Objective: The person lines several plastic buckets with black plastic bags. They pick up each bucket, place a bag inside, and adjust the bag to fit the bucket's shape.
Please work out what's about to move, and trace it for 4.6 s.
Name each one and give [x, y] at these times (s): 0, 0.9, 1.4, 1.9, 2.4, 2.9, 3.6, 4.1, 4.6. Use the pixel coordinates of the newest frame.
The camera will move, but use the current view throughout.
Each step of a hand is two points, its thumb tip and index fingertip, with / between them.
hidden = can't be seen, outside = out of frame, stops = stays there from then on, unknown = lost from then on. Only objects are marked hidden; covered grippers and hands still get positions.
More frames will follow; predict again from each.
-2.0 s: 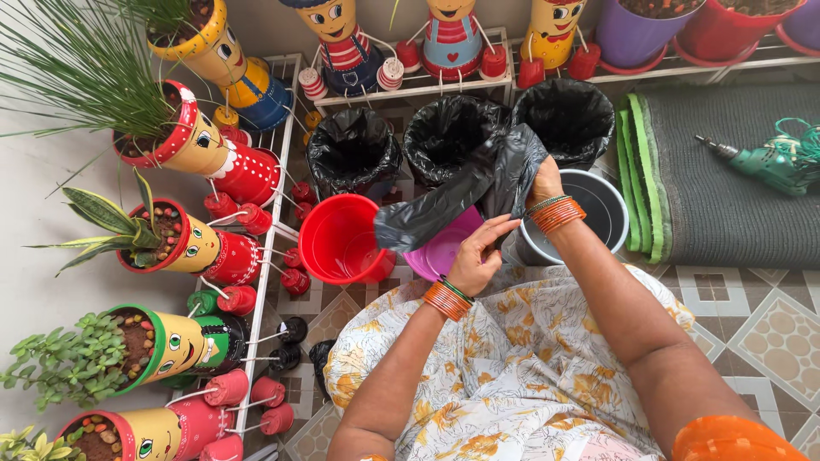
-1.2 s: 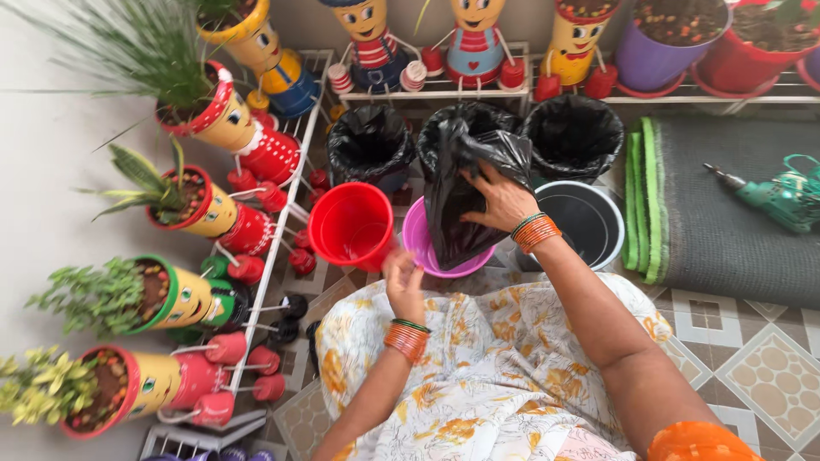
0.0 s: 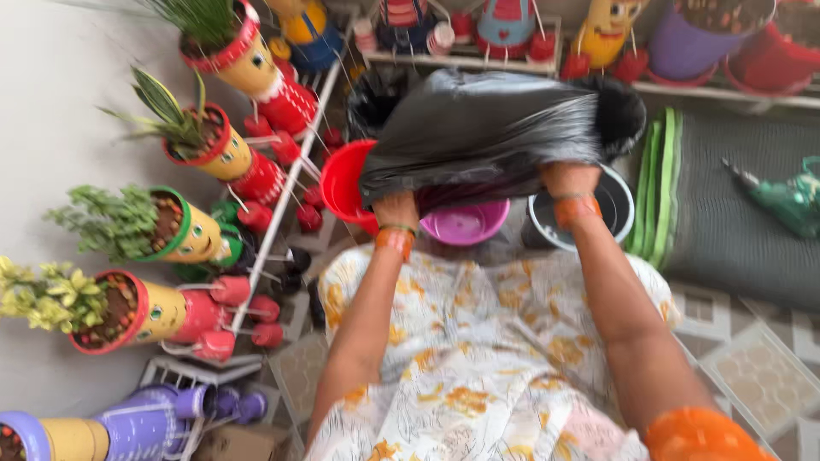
black plastic bag: [480, 134] [483, 201] [468, 228] [468, 195] [473, 192] [471, 190] [468, 198] [467, 188] [469, 199]
left hand: [407, 201]/[406, 202] [400, 215]/[401, 217] [399, 229]/[399, 228] [415, 199]/[433, 166] [437, 182]/[436, 147] [437, 174]/[427, 152] [439, 168]/[418, 175] [427, 188]/[422, 171] [424, 236]/[422, 200]
right hand: [543, 158]/[553, 154] [555, 190]/[561, 183] [549, 219]/[551, 213] [515, 205]/[501, 189] [497, 170]/[503, 144] [488, 165]/[501, 155] [489, 167]/[504, 167] [507, 171]/[519, 161] [513, 228]/[516, 225]

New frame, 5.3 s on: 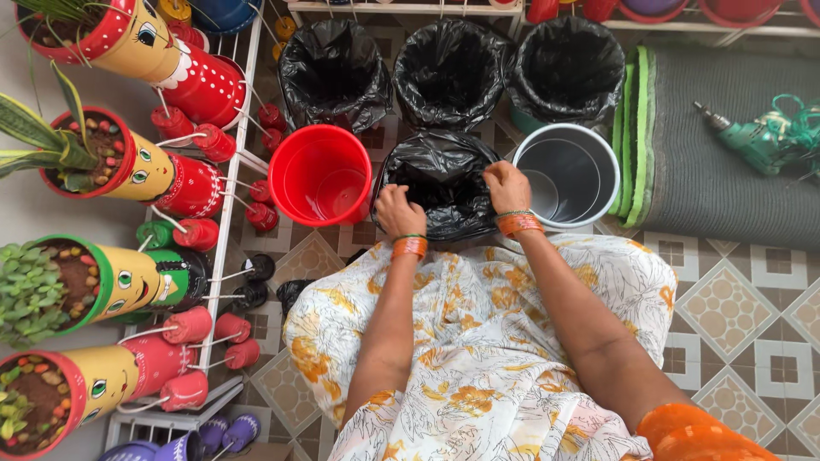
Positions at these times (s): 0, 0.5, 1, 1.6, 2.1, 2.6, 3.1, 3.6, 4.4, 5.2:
left hand: [412, 204]/[405, 187] [434, 206]/[398, 181] [427, 217]/[393, 192] [436, 222]/[394, 181] [437, 221]/[396, 182] [433, 215]/[393, 183] [425, 206]/[380, 183] [441, 200]/[416, 172] [456, 220]/[420, 185] [461, 221]/[423, 185]
right hand: [486, 175]/[490, 171] [487, 131]/[487, 141] [448, 200]/[444, 204] [437, 219]/[434, 217] [431, 195]/[427, 193] [435, 172]/[426, 162] [427, 137]/[419, 134] [487, 173]/[461, 172] [522, 156]/[516, 156] [505, 201]/[507, 171]

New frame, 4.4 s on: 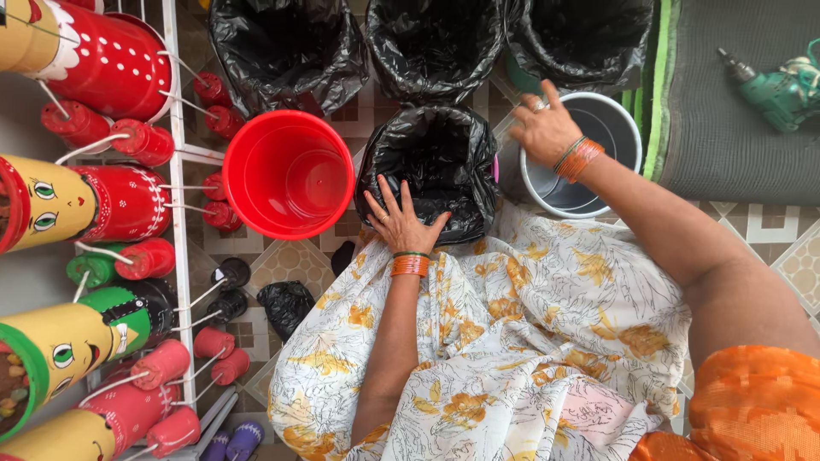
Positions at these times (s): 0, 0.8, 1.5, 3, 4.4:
right hand: [523, 140]/[515, 138] [503, 191]/[502, 154] [498, 200]/[498, 197] [439, 188]/[437, 188] [519, 182]/[516, 179]

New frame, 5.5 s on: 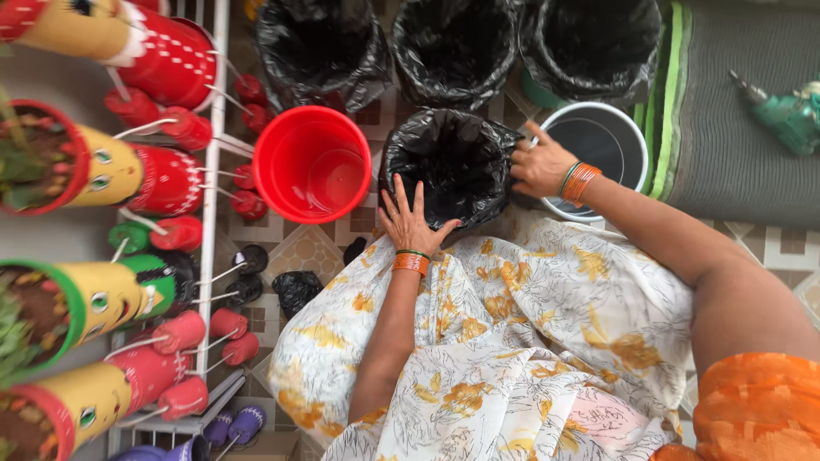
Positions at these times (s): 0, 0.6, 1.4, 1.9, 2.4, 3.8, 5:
black plastic bag: [296, 292] [286, 298] [272, 307] [267, 330] [281, 350] [220, 319] [223, 394]
left hand: [459, 223]/[419, 181] [289, 291]/[242, 268] [315, 336]/[310, 332] [275, 316]/[271, 310] [236, 337]/[234, 330] [228, 361]/[212, 338] outside
right hand: [516, 187]/[526, 175] [419, 196]/[415, 183] [244, 367]/[238, 351] [262, 339]/[254, 326] [261, 323]/[265, 302] [285, 296]/[271, 284] [216, 324]/[171, 338]

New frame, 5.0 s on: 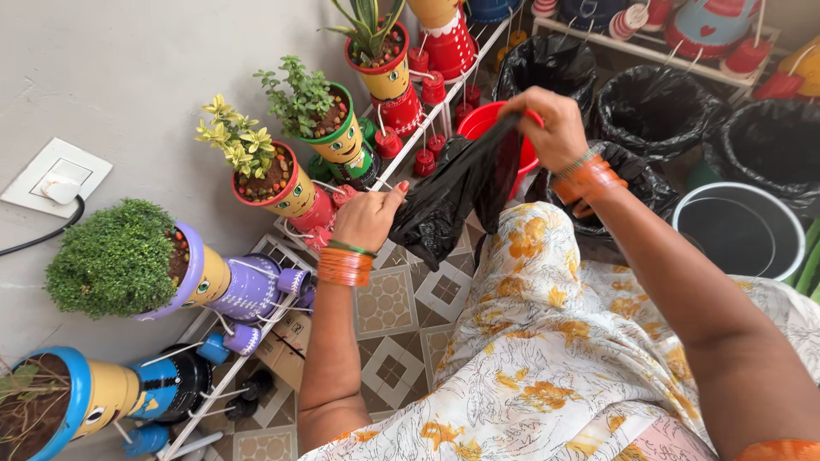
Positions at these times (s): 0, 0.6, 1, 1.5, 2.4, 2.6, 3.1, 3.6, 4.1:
black plastic bag: [459, 190] [504, 152] [564, 127] [562, 160] [559, 126] [535, 149] [499, 153] [499, 145] [493, 141]
left hand: [402, 188]/[396, 209] [478, 103]/[503, 70] [473, 111]/[493, 76] [499, 153]/[516, 127] [507, 136]/[529, 111] [474, 145]/[493, 117] [444, 155]/[456, 117] [449, 126]/[464, 98] [456, 126]/[455, 102]
right hand: [516, 129]/[501, 118] [507, 226]/[497, 209] [588, 151]/[593, 104] [580, 153]/[583, 137] [555, 142]/[555, 114] [529, 161]/[531, 135] [517, 146]/[513, 137] [525, 127]/[524, 112] [522, 107]/[524, 114]

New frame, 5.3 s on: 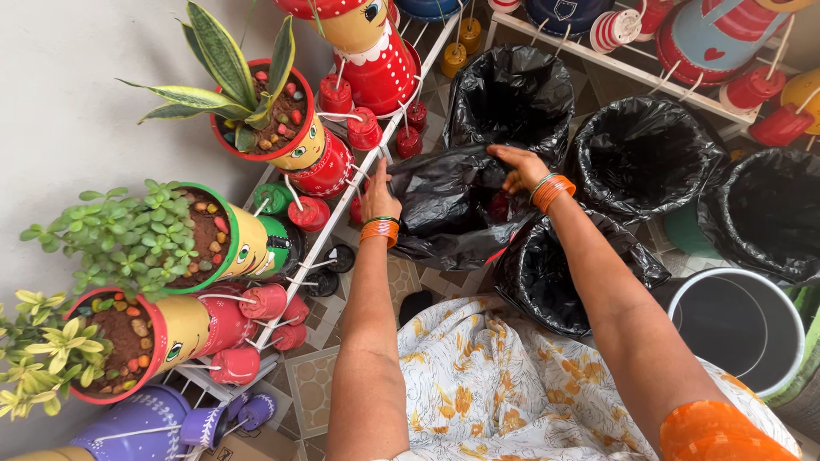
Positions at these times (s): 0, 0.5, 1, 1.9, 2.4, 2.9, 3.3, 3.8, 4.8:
black plastic bag: [451, 205] [453, 217] [461, 231] [466, 208] [457, 211] [462, 225] [464, 220] [464, 224] [472, 217]
left hand: [391, 199]/[383, 157] [387, 202]/[375, 191] [450, 289]/[461, 274] [450, 281]/[445, 255] [442, 242]/[435, 227] [422, 276]/[402, 256] [387, 235]/[384, 231] [413, 228]/[397, 209] [421, 252]/[413, 228]
right hand: [503, 152]/[492, 150] [578, 179]/[552, 170] [508, 289]/[504, 273] [465, 239]/[459, 237] [460, 246]/[454, 236] [505, 278]/[527, 224] [545, 203]/[550, 187] [503, 185]/[506, 171] [440, 216]/[438, 213]

